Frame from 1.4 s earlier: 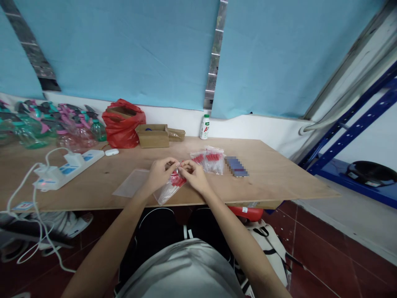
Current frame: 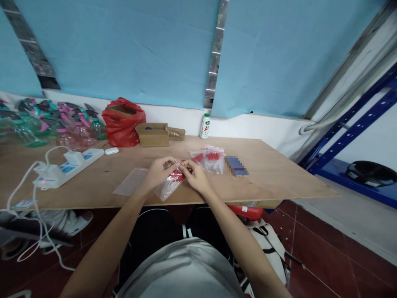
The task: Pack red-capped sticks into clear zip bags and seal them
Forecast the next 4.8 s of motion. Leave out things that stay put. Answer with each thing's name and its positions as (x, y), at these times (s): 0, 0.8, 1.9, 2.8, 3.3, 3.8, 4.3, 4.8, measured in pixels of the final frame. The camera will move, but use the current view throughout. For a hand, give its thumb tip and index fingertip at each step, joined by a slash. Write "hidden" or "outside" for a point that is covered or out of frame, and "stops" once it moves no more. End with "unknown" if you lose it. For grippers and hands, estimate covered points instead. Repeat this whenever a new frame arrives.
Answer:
clear zip bag of red-capped sticks: (171, 180) (170, 176) (169, 170) (169, 169) (170, 169) (171, 170) (171, 173) (173, 174)

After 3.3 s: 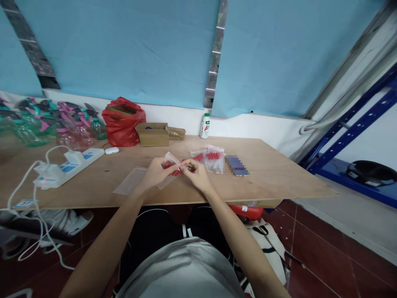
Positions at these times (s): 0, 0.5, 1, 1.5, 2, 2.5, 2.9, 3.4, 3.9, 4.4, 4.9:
clear zip bag of red-capped sticks: (170, 169) (171, 170) (172, 172) (173, 173) (175, 174) (173, 170) (176, 167) (201, 162) (209, 161) (213, 160) (213, 160)
clear zip bag: (130, 181) (130, 181) (130, 181) (130, 181) (130, 181) (130, 181) (130, 181) (130, 181) (138, 181) (155, 170) (166, 163)
left hand: (180, 165)/(178, 169) (180, 161)/(178, 164) (179, 161)/(177, 163) (177, 161)/(177, 163) (180, 162)/(179, 161) (174, 157)/(173, 158) (173, 162)/(170, 161) (175, 167)/(172, 168) (143, 169)/(131, 172) (157, 164)/(157, 158) (163, 157)/(163, 154)
right hand: (180, 166)/(181, 168) (180, 166)/(181, 168) (179, 167)/(181, 169) (179, 168)/(182, 172) (182, 165)/(183, 170) (181, 167)/(181, 170) (185, 162)/(186, 165) (204, 144)/(205, 148) (215, 147)/(213, 145) (170, 156)/(170, 158) (169, 160)/(171, 161)

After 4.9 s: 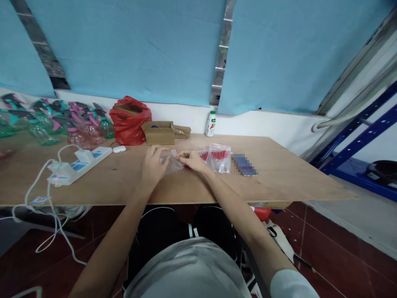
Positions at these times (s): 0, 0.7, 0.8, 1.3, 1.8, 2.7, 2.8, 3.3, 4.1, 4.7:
clear zip bag: (172, 162) (174, 146) (174, 146) (175, 158) (168, 151) (177, 150) (175, 152) (158, 155) (153, 160) (152, 159)
left hand: (169, 156)/(169, 153) (172, 155)/(172, 157) (174, 156)/(173, 158) (174, 158)/(173, 161) (173, 162)/(173, 163) (182, 163)/(175, 158) (176, 157)/(178, 156) (159, 149)/(167, 144) (145, 151)/(152, 150) (140, 151)/(148, 154)
right hand: (174, 159)/(176, 159) (175, 159)/(178, 158) (174, 162)/(177, 159) (179, 156)/(181, 156) (182, 160)/(177, 155) (187, 152)/(185, 151) (185, 153)/(184, 152) (170, 161)/(174, 151) (179, 157)/(179, 154) (190, 167)/(190, 165)

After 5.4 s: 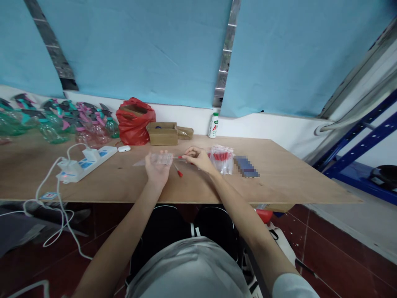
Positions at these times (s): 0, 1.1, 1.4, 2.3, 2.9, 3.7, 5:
clear zip bag: (156, 160) (133, 156) (147, 155) (160, 160) (163, 159) (162, 162) (158, 162)
red-capped stick: (177, 157) (140, 156) (151, 156) (166, 162) hidden hidden hidden
red-capped stick: (178, 171) (179, 160) (179, 157) (174, 161) (170, 162) hidden hidden
red-capped stick: hidden hidden hidden hidden hidden (190, 162) (181, 162)
left hand: (151, 152)/(155, 154) (123, 150)/(128, 147) (138, 149)/(143, 148) (162, 155)/(161, 153) (168, 157)/(164, 154) (158, 156)/(158, 156) (154, 156)/(157, 156)
right hand: (183, 158)/(186, 156) (145, 177)/(150, 176) (179, 160)/(176, 155) (174, 163)/(170, 162) (173, 164)/(174, 163) (195, 163)/(194, 163) (184, 163)/(184, 161)

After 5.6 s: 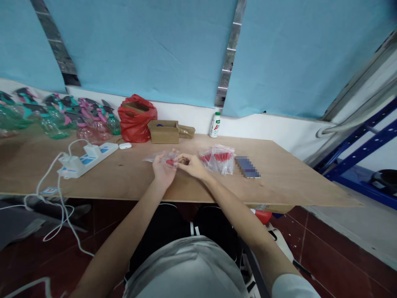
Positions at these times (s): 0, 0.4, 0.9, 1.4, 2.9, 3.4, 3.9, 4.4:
red-capped stick: hidden hidden (191, 159) (193, 157) (175, 164) (174, 162) (175, 163) (172, 162)
right hand: (174, 164)/(174, 163) (173, 165)/(172, 164) (197, 162)/(194, 160) (197, 157)/(195, 155) (175, 167)/(174, 164) (177, 162)/(177, 163) (184, 158)/(181, 158) (198, 160)/(196, 160)

